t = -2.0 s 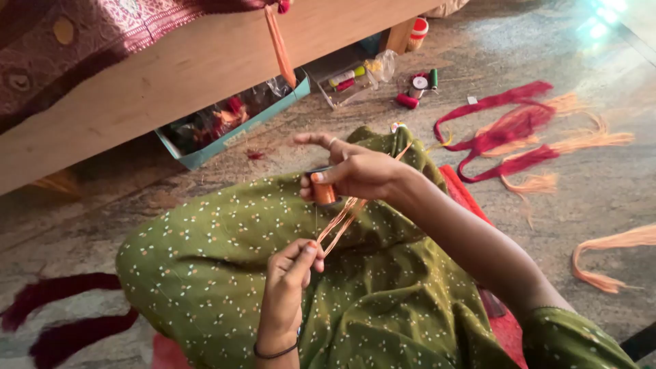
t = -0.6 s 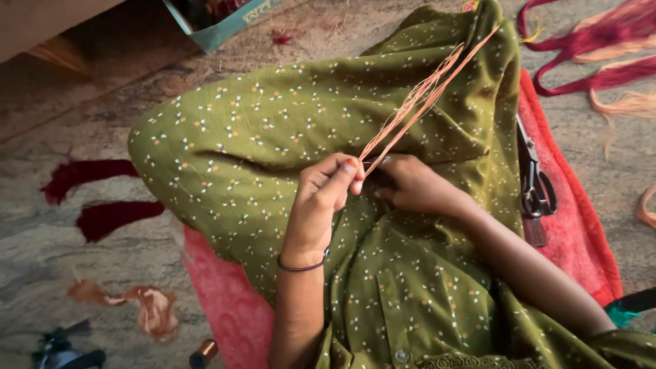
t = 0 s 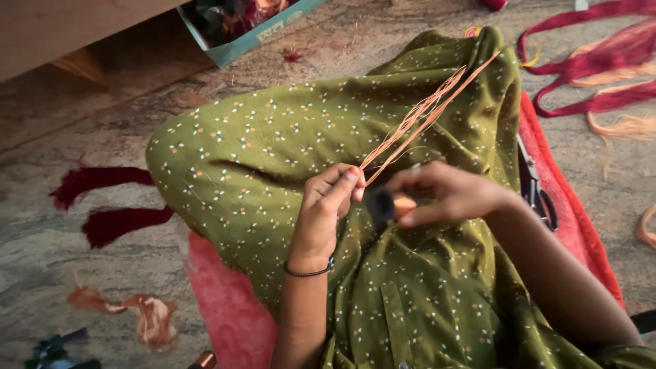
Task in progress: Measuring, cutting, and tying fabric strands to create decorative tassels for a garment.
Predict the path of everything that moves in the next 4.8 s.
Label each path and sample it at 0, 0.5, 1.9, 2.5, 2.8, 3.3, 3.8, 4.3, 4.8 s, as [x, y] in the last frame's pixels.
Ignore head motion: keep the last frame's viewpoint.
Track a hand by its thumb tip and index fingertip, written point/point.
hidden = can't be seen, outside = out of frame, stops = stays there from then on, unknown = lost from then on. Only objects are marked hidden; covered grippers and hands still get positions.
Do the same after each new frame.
orange thread spool with black ends: [392, 207] [487, 123] outside [540, 113] [446, 169] [455, 169] [512, 165] [557, 163] [510, 188]
looped bundle of orange thread strands: [420, 120] [428, 121] [436, 128] [436, 127] [437, 127] [441, 128] [445, 127] stops
left hand: [350, 172]/[362, 183] [356, 175]/[369, 188] [356, 178]/[368, 190] [357, 178]/[367, 189] [355, 175]/[367, 187] [364, 182]/[373, 192] stops
right hand: [405, 224]/[382, 199] [501, 148]/[460, 119] outside [527, 113]/[533, 93] [429, 187]/[448, 158] [445, 184]/[448, 162] [488, 181]/[534, 145] [542, 185]/[564, 140] [537, 185]/[483, 157]

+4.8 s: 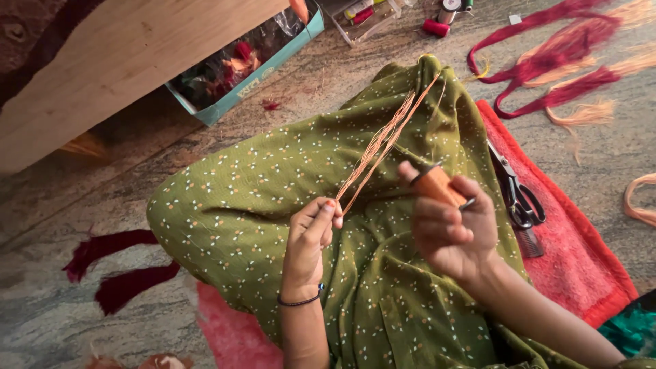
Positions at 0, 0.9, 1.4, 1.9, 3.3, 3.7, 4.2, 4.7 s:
orange thread spool with black ends: [439, 188] [416, 199] [368, 224] hidden hidden hidden hidden [350, 229]
looped bundle of orange thread strands: [387, 141] [385, 138] [388, 143] [405, 145] [398, 139] [392, 141] [391, 150] [394, 154]
left hand: [328, 204]/[339, 212] [327, 203]/[339, 211] [333, 205]/[343, 214] [370, 217]/[379, 228] [366, 222]/[371, 229] [353, 217]/[361, 228] [344, 219]/[352, 229] [343, 221]/[352, 231]
right hand: [460, 180]/[409, 166] [429, 184]/[394, 183] [370, 242]/[356, 210] [366, 250]/[373, 238] [345, 301]/[355, 306] [512, 65]/[509, 98] [435, 44]/[427, 52] [416, 41]/[420, 45]

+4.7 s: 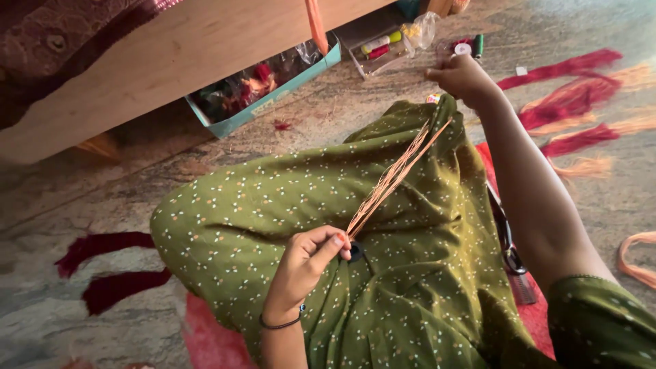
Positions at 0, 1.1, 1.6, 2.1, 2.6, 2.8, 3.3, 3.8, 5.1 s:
looped bundle of orange thread strands: [396, 177] [383, 169] [384, 180] [384, 173] [395, 175] [385, 172] [384, 179] [383, 167] [373, 167]
left hand: [340, 237]/[348, 248] [333, 235]/[339, 246] [332, 238]/[340, 249] [330, 232]/[338, 243] [347, 240]/[352, 252] [335, 237]/[340, 250] [323, 236]/[332, 245] [325, 227]/[333, 237] [308, 217]/[319, 223]
right hand: [427, 74]/[431, 77] [372, 271]/[369, 276] [440, 88]/[433, 96] [463, 131]/[456, 141] [301, 338]/[309, 340] [416, 206]/[397, 218] [439, 98]/[435, 106] [428, 157]/[419, 162] [457, 102]/[453, 115]

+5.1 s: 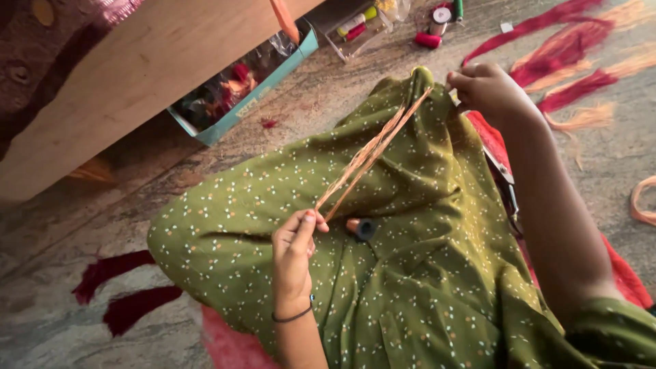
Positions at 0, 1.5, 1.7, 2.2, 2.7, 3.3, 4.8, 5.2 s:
looped bundle of orange thread strands: [370, 154] [380, 151] [386, 152] [389, 154] [387, 160] [386, 157] [388, 155] [391, 159]
left hand: [309, 214]/[321, 219] [334, 217]/[344, 226] [334, 215]/[343, 223] [338, 221]/[347, 231] [336, 228]/[345, 237] [332, 220]/[342, 227] [336, 223]/[345, 232] [345, 230]/[351, 238]
right hand: [449, 74]/[447, 89] [458, 109]/[452, 130] [370, 218]/[361, 221] [399, 220]/[404, 229] [456, 23]/[440, 24] [350, 267]/[359, 266] [401, 185]/[394, 186] [346, 276]/[354, 278]

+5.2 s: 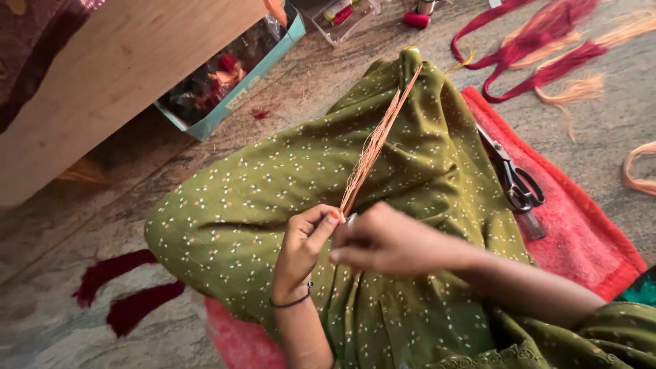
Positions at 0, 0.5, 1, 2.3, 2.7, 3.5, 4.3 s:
orange thread spool with black ends: [348, 216] [348, 216] [348, 216] [400, 201] [415, 187] hidden [358, 228]
left hand: [334, 215]/[341, 223] [325, 216]/[334, 223] [321, 213]/[331, 220] [326, 216]/[336, 224] [321, 214]/[332, 220] [318, 211]/[330, 219] [322, 216]/[333, 222]
right hand: [337, 259]/[345, 261] [431, 29]/[410, 40] [429, 34]/[425, 45] [426, 33]/[418, 41] [440, 42]/[435, 52] [381, 213]/[386, 185] [356, 234]/[372, 217]

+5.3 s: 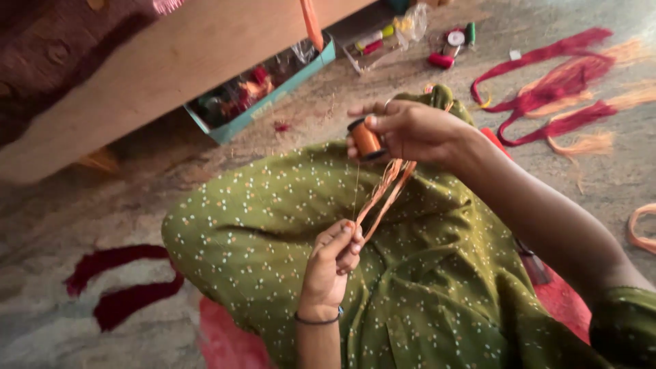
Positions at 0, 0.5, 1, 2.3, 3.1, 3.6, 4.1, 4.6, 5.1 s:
orange thread spool with black ends: [367, 139] [362, 137] [394, 125] [465, 76] [464, 74] [479, 63] [462, 69] [450, 73] [393, 175]
looped bundle of orange thread strands: [391, 179] [387, 176] [385, 175] [402, 159] [404, 160] [404, 161] [403, 163] [407, 175] [375, 195]
left hand: [347, 226]/[355, 235] [336, 219]/[347, 229] [337, 217]/[347, 226] [340, 218]/[349, 226] [344, 219]/[352, 225] [344, 219]/[355, 226] [340, 213]/[343, 224] [346, 234]/[356, 243] [333, 224]/[339, 236]
right hand: [369, 123]/[351, 115] [373, 116]/[363, 117] [400, 101]/[382, 115] [484, 62]/[477, 61] [474, 63]/[461, 69] [463, 63]/[471, 54] [311, 351]/[275, 321] [449, 51]/[451, 52] [388, 180]/[378, 162]

